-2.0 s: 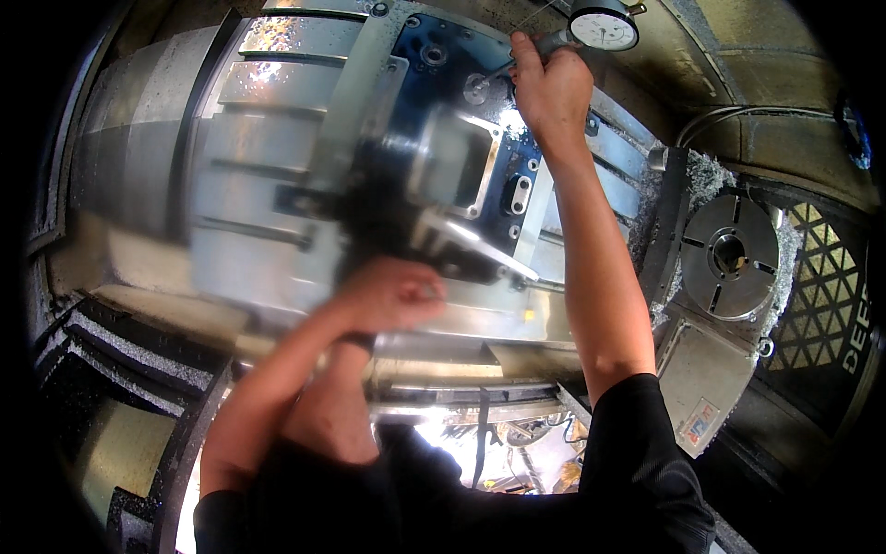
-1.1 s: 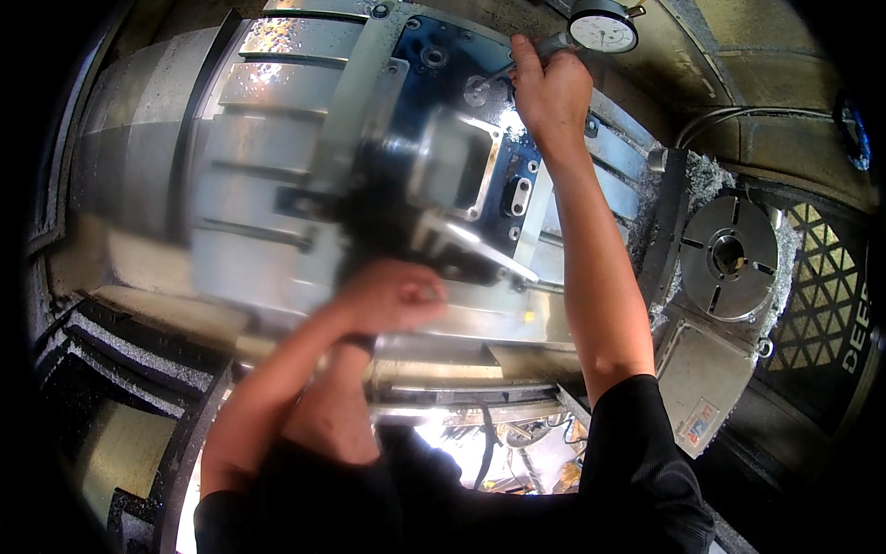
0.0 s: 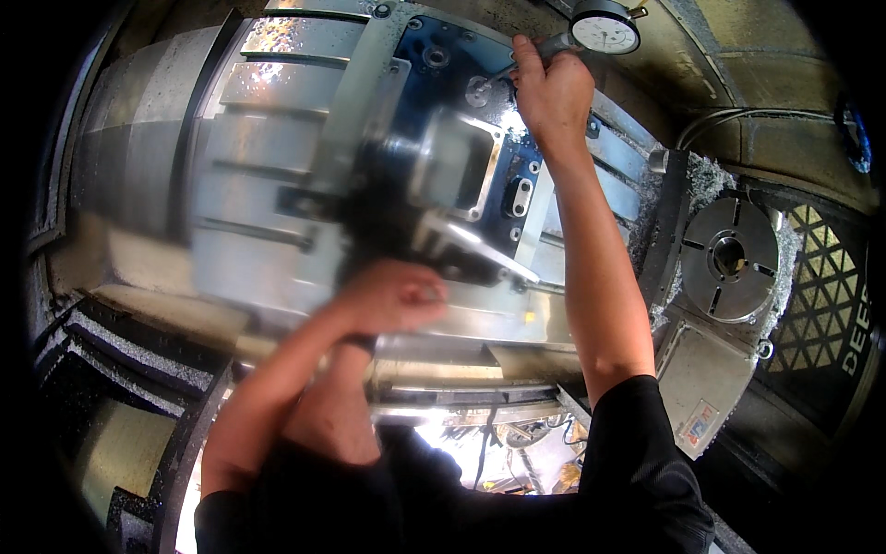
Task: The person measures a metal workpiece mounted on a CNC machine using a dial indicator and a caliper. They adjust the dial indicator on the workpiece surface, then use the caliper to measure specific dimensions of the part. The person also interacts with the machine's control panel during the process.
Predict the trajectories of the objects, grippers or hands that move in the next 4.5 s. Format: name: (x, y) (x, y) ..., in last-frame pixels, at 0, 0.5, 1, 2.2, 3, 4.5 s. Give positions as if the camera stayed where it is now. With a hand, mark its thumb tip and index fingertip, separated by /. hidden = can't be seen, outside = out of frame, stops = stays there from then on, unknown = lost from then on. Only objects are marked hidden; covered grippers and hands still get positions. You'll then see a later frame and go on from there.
dial bore gauge: (548, 48) (547, 48) (547, 49) (650, 173) (592, 248) (596, 202)
left hand: (436, 310)/(437, 299) (437, 311)/(436, 298) (436, 311)/(437, 299) (432, 308)/(432, 298) (427, 307)/(430, 298) (410, 237)/(412, 226)
right hand: (518, 40)/(529, 55) (518, 39)/(530, 56) (516, 41)/(532, 55) (619, 164)/(621, 157) (583, 245)/(590, 259) (519, 277)/(524, 256)

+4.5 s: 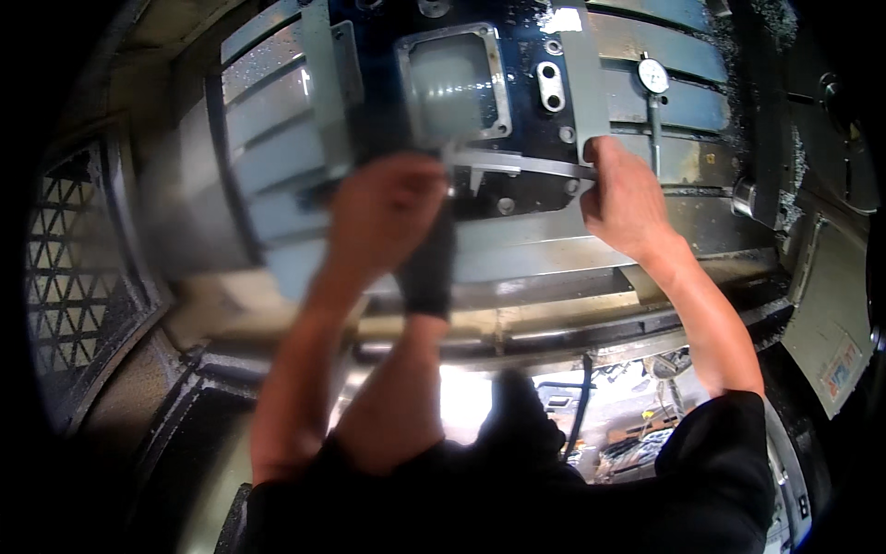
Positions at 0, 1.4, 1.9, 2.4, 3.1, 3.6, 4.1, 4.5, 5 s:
steel vernier caliper: (526, 165) hidden hidden hidden hidden hidden hidden hidden (508, 91)
left hand: (434, 185)/(433, 173) outside outside outside outside outside outside outside (398, 92)/(420, 97)
right hand: (597, 187)/(594, 160) outside/(522, 21) outside/(512, 14) outside/(506, 8) outside/(506, 6) outside/(507, 7) outside/(507, 7) outside (545, 102)/(547, 56)

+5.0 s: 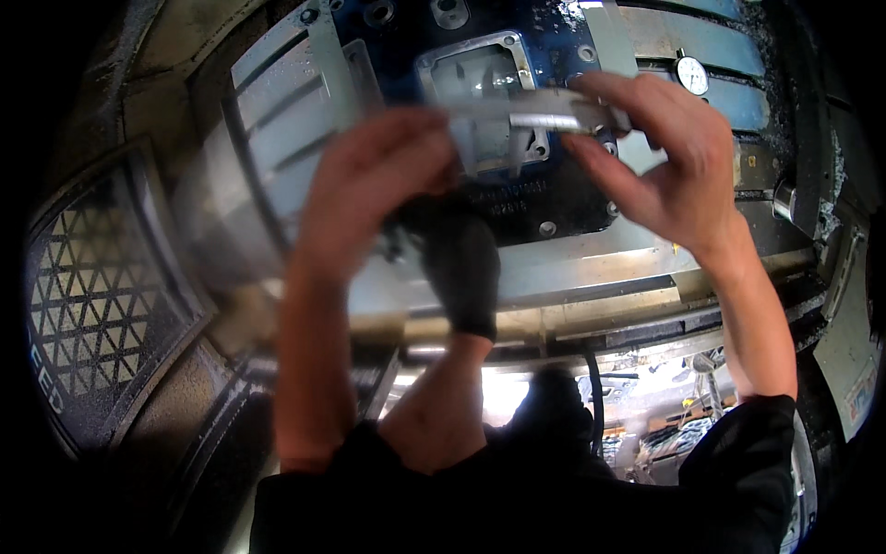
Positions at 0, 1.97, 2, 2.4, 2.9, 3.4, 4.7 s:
steel vernier caliper: (543, 114) (563, 173) (563, 173) (562, 173) (562, 174) (557, 176) (522, 181)
left hand: (424, 135)/(449, 130) (475, 211)/(489, 191) (475, 211)/(489, 192) (472, 211)/(485, 192) (475, 214)/(489, 191) (468, 207)/(483, 190) (433, 202)/(422, 179)
right hand: (585, 137)/(585, 84) (597, 194)/(597, 141) (597, 194)/(597, 142) (591, 194)/(595, 148) (587, 197)/(594, 149) (589, 200)/(589, 151) (529, 195)/(523, 165)

